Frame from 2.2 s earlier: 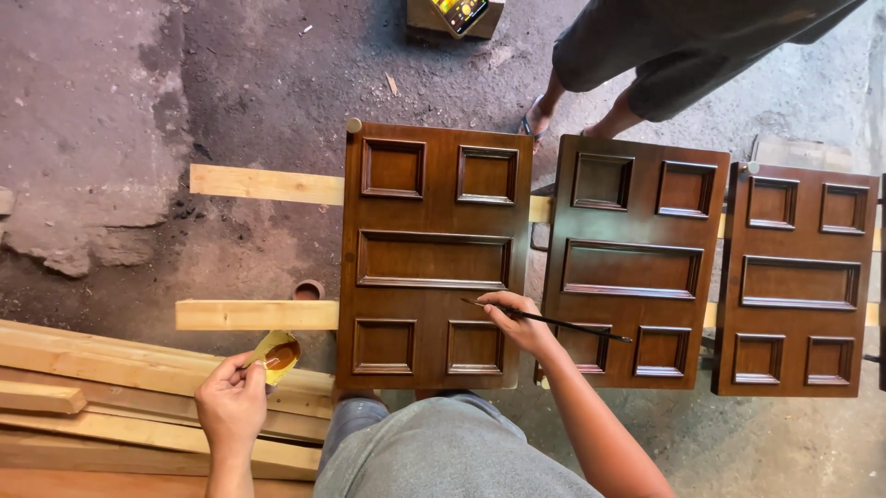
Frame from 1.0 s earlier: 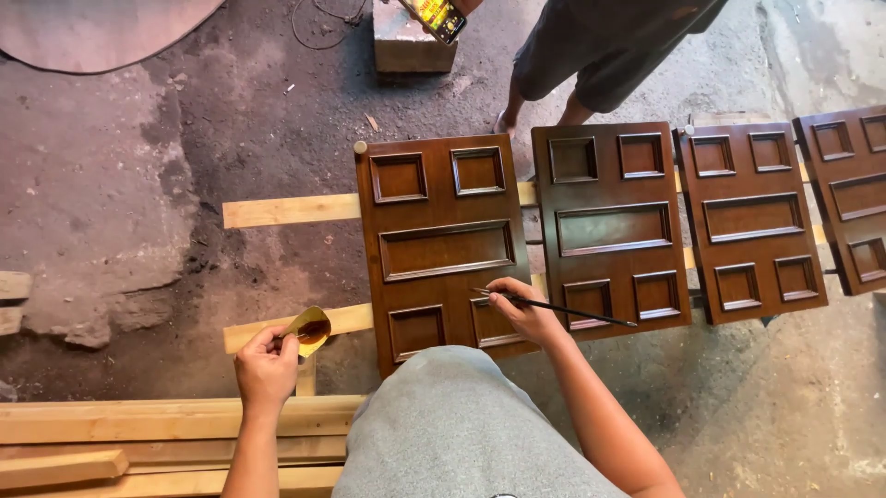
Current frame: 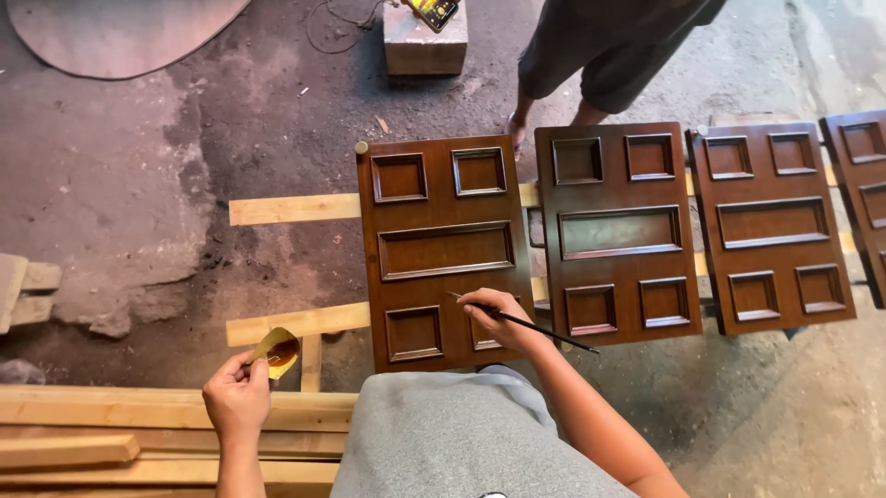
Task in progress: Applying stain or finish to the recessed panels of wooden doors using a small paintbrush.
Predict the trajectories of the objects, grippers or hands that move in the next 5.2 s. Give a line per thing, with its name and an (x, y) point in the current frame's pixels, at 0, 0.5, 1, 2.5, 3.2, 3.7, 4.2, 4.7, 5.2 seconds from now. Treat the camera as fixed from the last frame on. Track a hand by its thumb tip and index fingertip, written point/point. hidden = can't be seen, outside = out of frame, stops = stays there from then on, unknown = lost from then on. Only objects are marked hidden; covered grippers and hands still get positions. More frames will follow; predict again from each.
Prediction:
thin black paintbrush: (526, 324) (589, 278) (582, 256) (586, 278) (580, 334) (579, 344) (638, 307) (656, 285) (660, 275)
folded yellow paper cup of stain: (278, 353) (331, 403) (350, 432) (340, 408) (328, 384) (332, 377) (376, 376) (421, 402) (429, 405)
left hand: (257, 364)/(258, 354) (323, 420)/(320, 409) (346, 449)/(344, 440) (332, 425)/(332, 416) (312, 400)/(314, 393) (318, 390)/(317, 383) (373, 390)/(359, 384) (417, 415)/(410, 407) (428, 418)/(421, 414)
right hand: (467, 309)/(459, 306) (531, 271)/(518, 270) (527, 267)/(535, 273) (530, 277)/(524, 279) (521, 327)/(520, 329) (526, 333)/(519, 332) (590, 296)/(577, 297) (609, 277)/(594, 279) (615, 272)/(600, 274)

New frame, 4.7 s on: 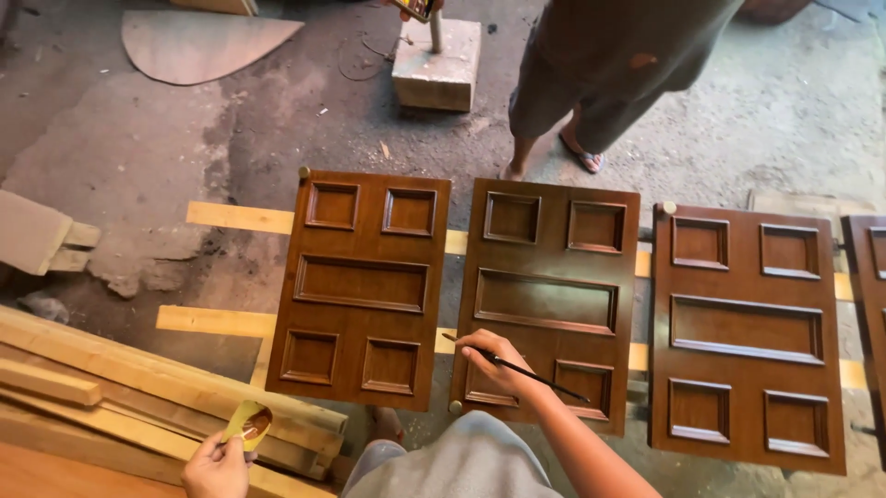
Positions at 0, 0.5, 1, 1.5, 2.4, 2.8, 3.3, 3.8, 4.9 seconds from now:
thin black paintbrush: (516, 368) (522, 358) (525, 351) (515, 359) (472, 379) (509, 349) (499, 347) (447, 407) outside
folded yellow paper cup of stain: (249, 425) (260, 430) (267, 436) (258, 445) (225, 459) (256, 475) (252, 470) (205, 473) outside
left hand: (236, 436)/(236, 427) (248, 443)/(249, 437) (254, 451)/(248, 445) (246, 461)/(249, 453) (211, 473)/(213, 465) (242, 486)/(239, 481) (239, 488)/(240, 477) (192, 490)/(199, 477) outside
right hand: (464, 347)/(456, 345) (469, 343)/(462, 341) (465, 338)/(459, 334) (456, 346)/(451, 341) (414, 362)/(410, 357) (453, 336)/(448, 333) (444, 336)/(441, 328) (379, 395)/(378, 389) outside

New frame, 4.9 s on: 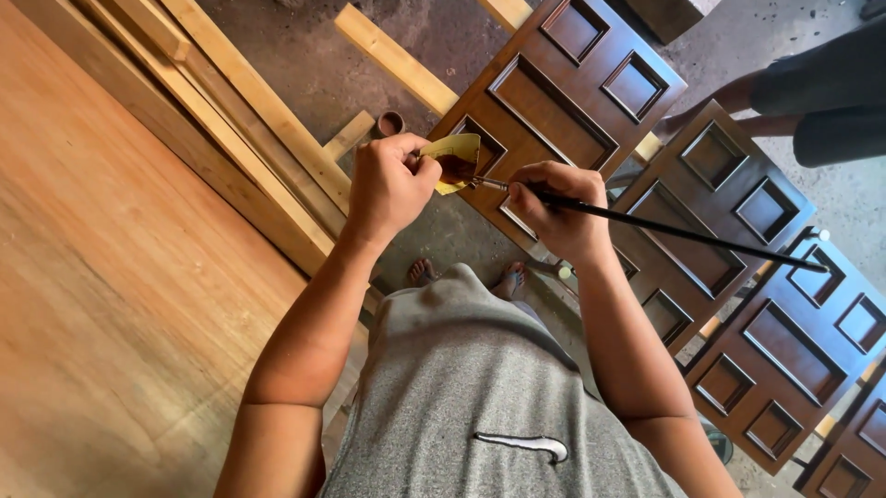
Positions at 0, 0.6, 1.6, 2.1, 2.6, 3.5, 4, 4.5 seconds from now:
thin black paintbrush: (640, 223) (633, 233) (620, 195) (624, 222) (636, 243) (656, 325) (655, 320) (653, 318)
folded yellow paper cup of stain: (451, 162) (457, 162) (438, 157) (456, 168) (460, 174) (431, 203) (440, 190) (440, 212)
left hand: (423, 164)/(435, 159) (428, 164)/(438, 158) (410, 156)/(425, 148) (426, 164)/(444, 157) (435, 174)/(454, 167) (416, 198)/(422, 188) (428, 184)/(432, 175) (428, 202)/(432, 197)
right hand: (506, 185)/(510, 186) (505, 186)/(507, 190) (530, 170)/(534, 175) (534, 210)/(537, 202) (546, 224)/(551, 218) (601, 277)/(597, 272) (612, 271)/(607, 266) (610, 274)/(603, 271)

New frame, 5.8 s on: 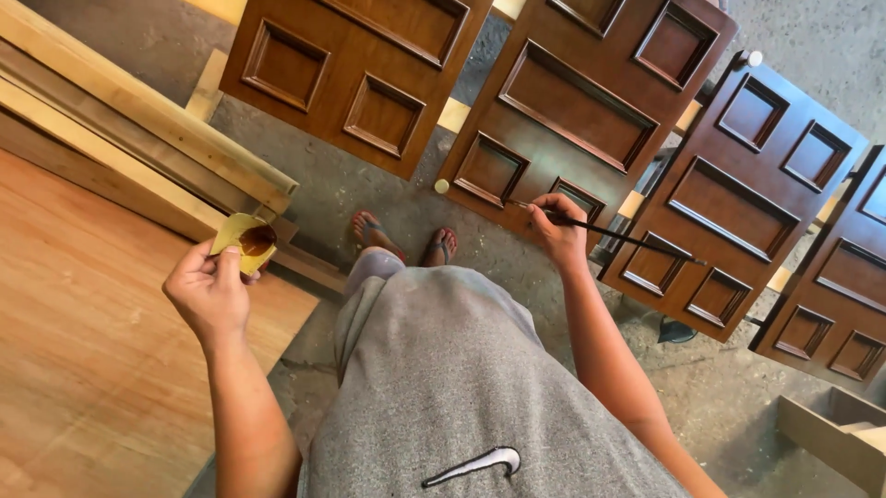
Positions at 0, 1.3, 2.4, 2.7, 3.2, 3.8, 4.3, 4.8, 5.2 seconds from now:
thin black paintbrush: (606, 232) (561, 67) outside stops
folded yellow paper cup of stain: (246, 242) (140, 25) outside outside (165, 10) (173, 6) (175, 8) (177, 6) (184, 6)
left hand: (234, 247)/(233, 235) (132, 24)/(124, 13) outside outside (154, 1)/outside outside (168, 1)/outside (171, 1)/outside (176, 2)/(176, 0)
right hand: (524, 206)/(530, 203) (511, 7)/(518, 4) outside outside stops

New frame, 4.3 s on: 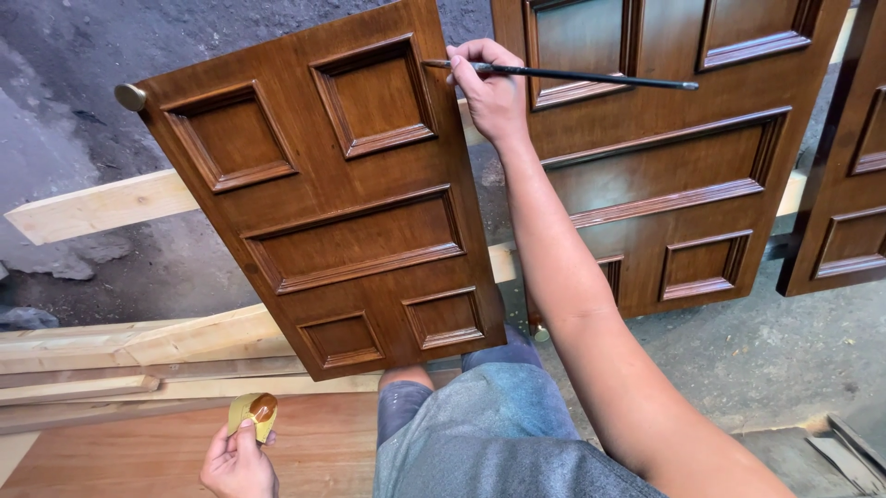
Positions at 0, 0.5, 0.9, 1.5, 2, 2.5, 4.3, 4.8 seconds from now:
thin black paintbrush: (559, 73) (561, 76) (563, 77) (565, 81) (569, 92) (572, 99) (547, 461) outside
right hand: (454, 55)/(451, 60) (456, 59)/(453, 72) (454, 56)/(453, 66) (459, 67)/(458, 82) (460, 79)/(461, 96) (463, 83)/(463, 100) (518, 442)/(521, 420) (597, 487)/(602, 474)

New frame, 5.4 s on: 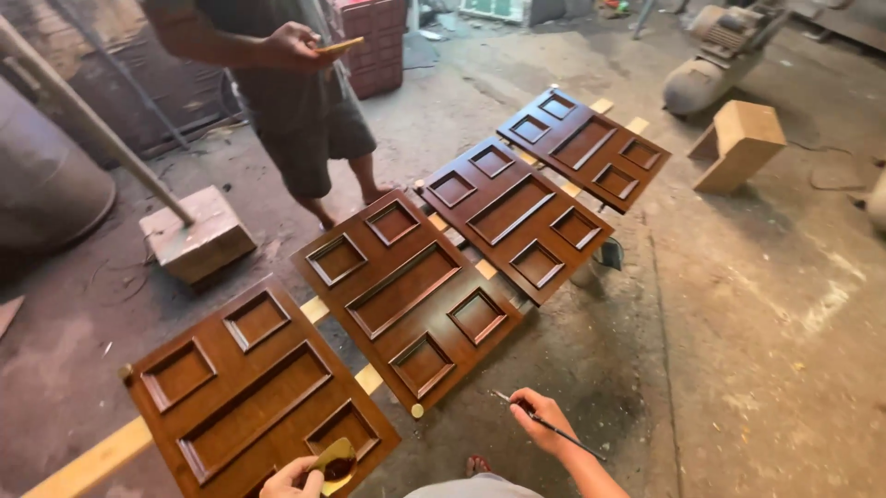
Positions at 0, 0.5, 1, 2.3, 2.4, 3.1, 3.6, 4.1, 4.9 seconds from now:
thin black paintbrush: (548, 426) (530, 380) (480, 418) (467, 417) (463, 426) (455, 413) (436, 394) (434, 402) (435, 405)
folded yellow paper cup of stain: (334, 465) (342, 493) outside outside outside outside outside outside outside
left hand: (316, 473)/(327, 463) outside/(333, 497) outside outside outside outside outside outside outside
right hand: (511, 406)/(510, 410) (482, 376)/(477, 372) (400, 430)/(398, 428) (404, 427)/(405, 423) (403, 433)/(403, 427) (404, 427)/(406, 429) (391, 412)/(388, 416) stops

